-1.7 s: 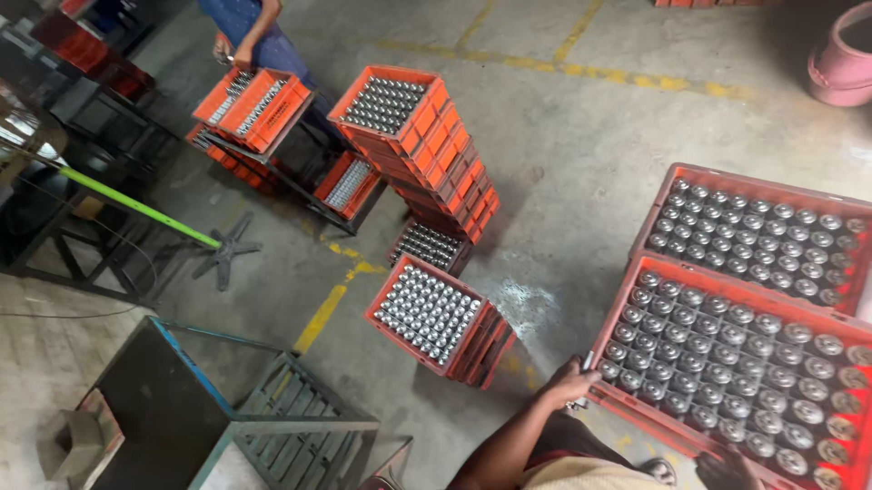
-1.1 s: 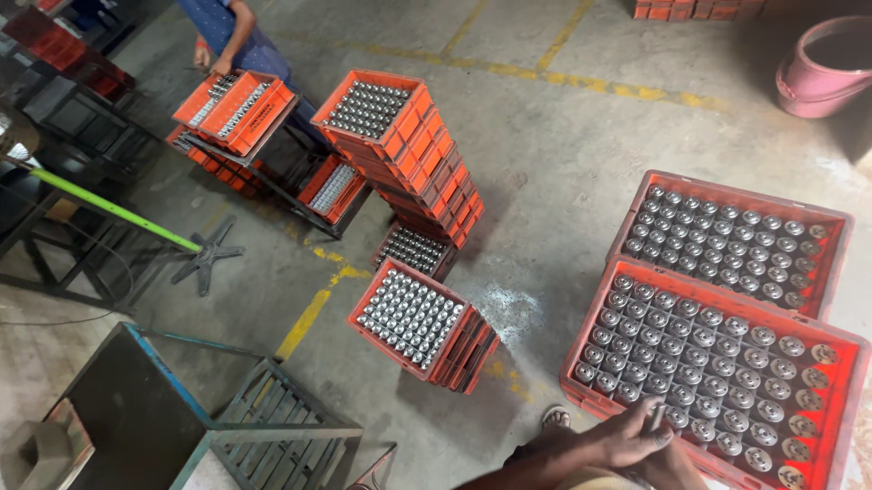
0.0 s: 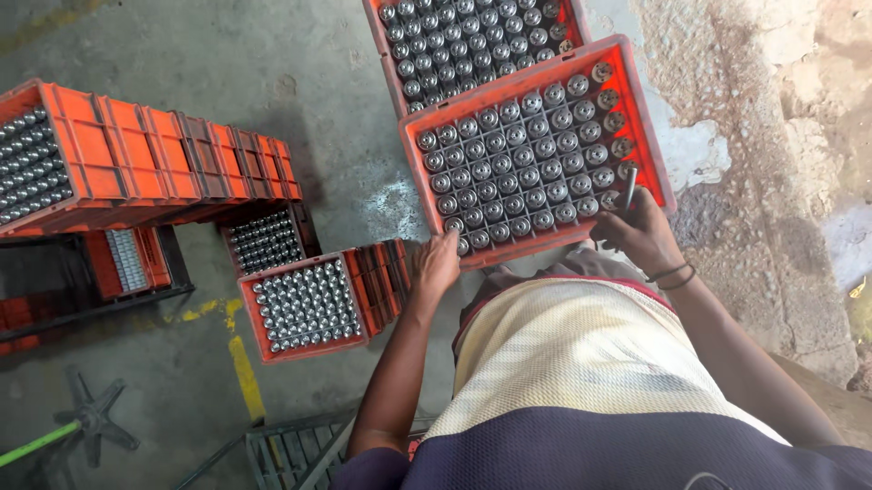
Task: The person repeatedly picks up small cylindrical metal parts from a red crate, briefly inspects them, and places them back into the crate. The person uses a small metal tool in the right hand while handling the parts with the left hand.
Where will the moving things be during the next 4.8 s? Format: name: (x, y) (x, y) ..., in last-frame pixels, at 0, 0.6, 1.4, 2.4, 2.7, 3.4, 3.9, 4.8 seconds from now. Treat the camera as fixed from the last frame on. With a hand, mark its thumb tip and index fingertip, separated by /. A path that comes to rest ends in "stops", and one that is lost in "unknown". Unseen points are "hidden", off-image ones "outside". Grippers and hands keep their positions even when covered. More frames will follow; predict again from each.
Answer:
slim metal rod tool: (627, 199) (619, 182) (568, 189) (650, 184) (596, 180) (577, 192) (813, 115) (586, 175)
shiny metal cylinder: (461, 245) (445, 236) (540, 241) (479, 244) (463, 245) stops
shiny metal cylinder: (480, 240) (480, 240) (480, 240) (452, 239) (539, 245) (547, 235) (466, 248) (481, 239)
shiny metal cylinder: (500, 233) (500, 233) (500, 233) (500, 233) (500, 233) (500, 233) (500, 233) (556, 230)
left hand: (454, 251)/(454, 241) (456, 244)/(449, 226) (559, 247)/(548, 229) (468, 239)/(461, 229) (546, 246)/(542, 233) (551, 232)/(553, 231) (480, 250)/(465, 240) (558, 233)/(557, 224)
right hand: (603, 213)/(613, 202) (596, 186)/(605, 179) (555, 201)/(559, 190) (628, 184)/(638, 175) (576, 191)/(586, 181) (562, 200)/(572, 188) (774, 111)/(797, 103) (571, 180)/(583, 170)

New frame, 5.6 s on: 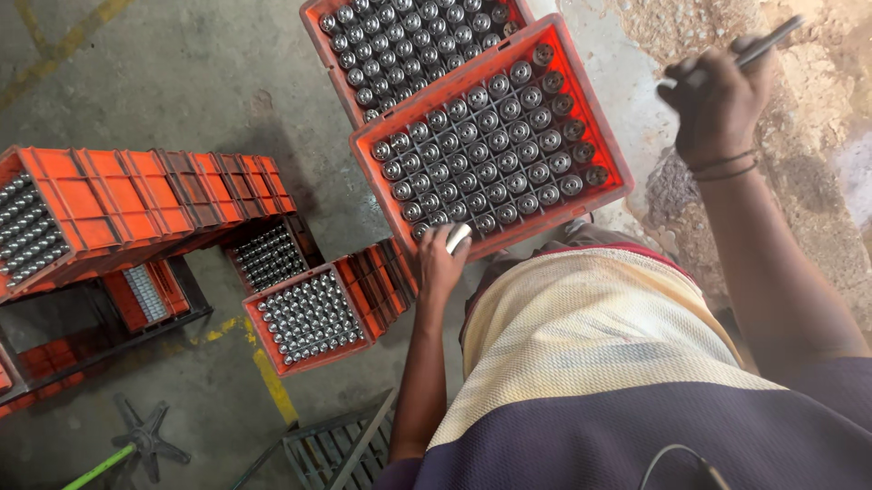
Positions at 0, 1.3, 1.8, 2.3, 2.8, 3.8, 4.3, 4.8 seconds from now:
slim metal rod tool: (736, 59) (560, 151) (570, 135) (675, 105) (656, 104) (789, 22) (649, 128) (595, 136)
shiny metal cylinder: (486, 223) (524, 209) (531, 215) (479, 226) hidden hidden hidden (487, 223)
shiny metal cylinder: (507, 214) (507, 214) (507, 214) (507, 214) (496, 190) (502, 215) stops
shiny metal cylinder: (527, 204) (527, 204) (527, 204) (527, 204) (527, 204) (527, 204) (524, 204) (565, 196)
left hand: (471, 235)/(457, 224) (543, 209)/(531, 198) (543, 224)/(536, 209) (487, 226)/(479, 214) (530, 191)/(517, 173) (518, 215)/(499, 195) (533, 211)/(508, 205) (577, 200)/(568, 189)
right hand: (702, 60)/(725, 48) (535, 155)/(550, 143) (566, 119)/(584, 108) (650, 101)/(672, 86) (626, 102)/(636, 96) (750, 20)/(783, 7) (630, 125)/(648, 109) (571, 143)/(586, 128)

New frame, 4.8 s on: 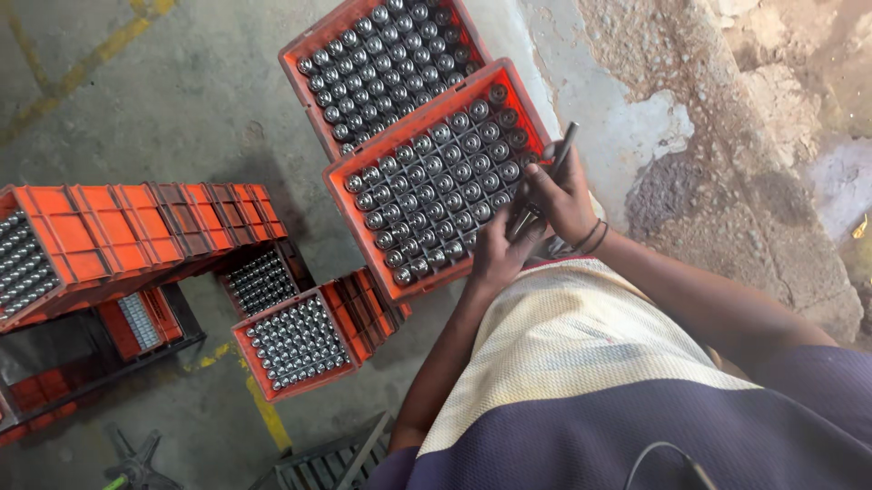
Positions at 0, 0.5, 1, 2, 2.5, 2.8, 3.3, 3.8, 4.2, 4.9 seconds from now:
slim metal rod tool: (553, 165) (578, 131) (647, 101) (562, 148) (571, 146) (727, 34) (623, 122) (579, 143) (574, 152) (633, 129)
shiny metal cylinder: (522, 223) (537, 223) (483, 235) (492, 231) stops
shiny metal cylinder: (511, 220) (511, 220) (511, 220) (539, 212) (541, 203) (502, 230) hidden hidden hidden hidden
shiny metal cylinder: (531, 211) (531, 211) (531, 211) (531, 211) (531, 211) (531, 211) (525, 212) (554, 201) (549, 207) (536, 207)
left hand: (540, 224)/(533, 214) (555, 229)/(541, 213) (490, 240)/(475, 229) (552, 199)/(553, 190) (556, 210)/(548, 198) (513, 237)/(499, 223) (532, 219)/(513, 212) (559, 196)/(559, 194) (565, 206)/(556, 201) (538, 215)/(539, 197)
right hand: (531, 172)/(544, 157) (574, 130)/(586, 112) (626, 103)/(641, 88) (539, 161)/(551, 148) (568, 127)/(576, 113) (698, 29)/(720, 14) (602, 126)/(617, 110) (555, 151)/(567, 136) (558, 157)/(570, 137) (614, 130)/(627, 116)

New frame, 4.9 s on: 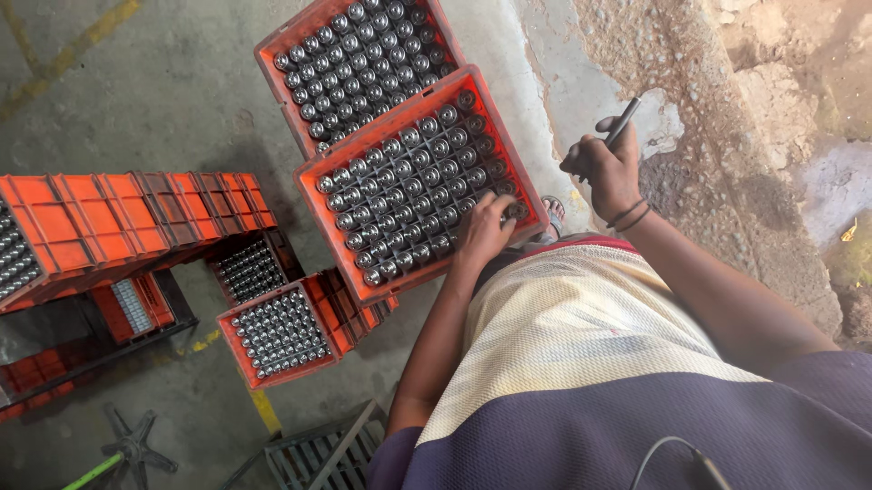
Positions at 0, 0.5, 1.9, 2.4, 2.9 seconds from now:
slim metal rod tool: (606, 137) (593, 137) (614, 127) (604, 131) (566, 140)
shiny metal cylinder: hidden hidden hidden (504, 200) (528, 198)
left hand: (513, 219)/(515, 201) (524, 205)/(518, 189) (489, 181)/(485, 166) (505, 212)/(502, 189) (545, 199)/(532, 188)
right hand: (588, 138)/(601, 124) (574, 140)/(586, 127) (591, 123)/(606, 111) (581, 132)/(596, 119) (545, 143)/(558, 132)

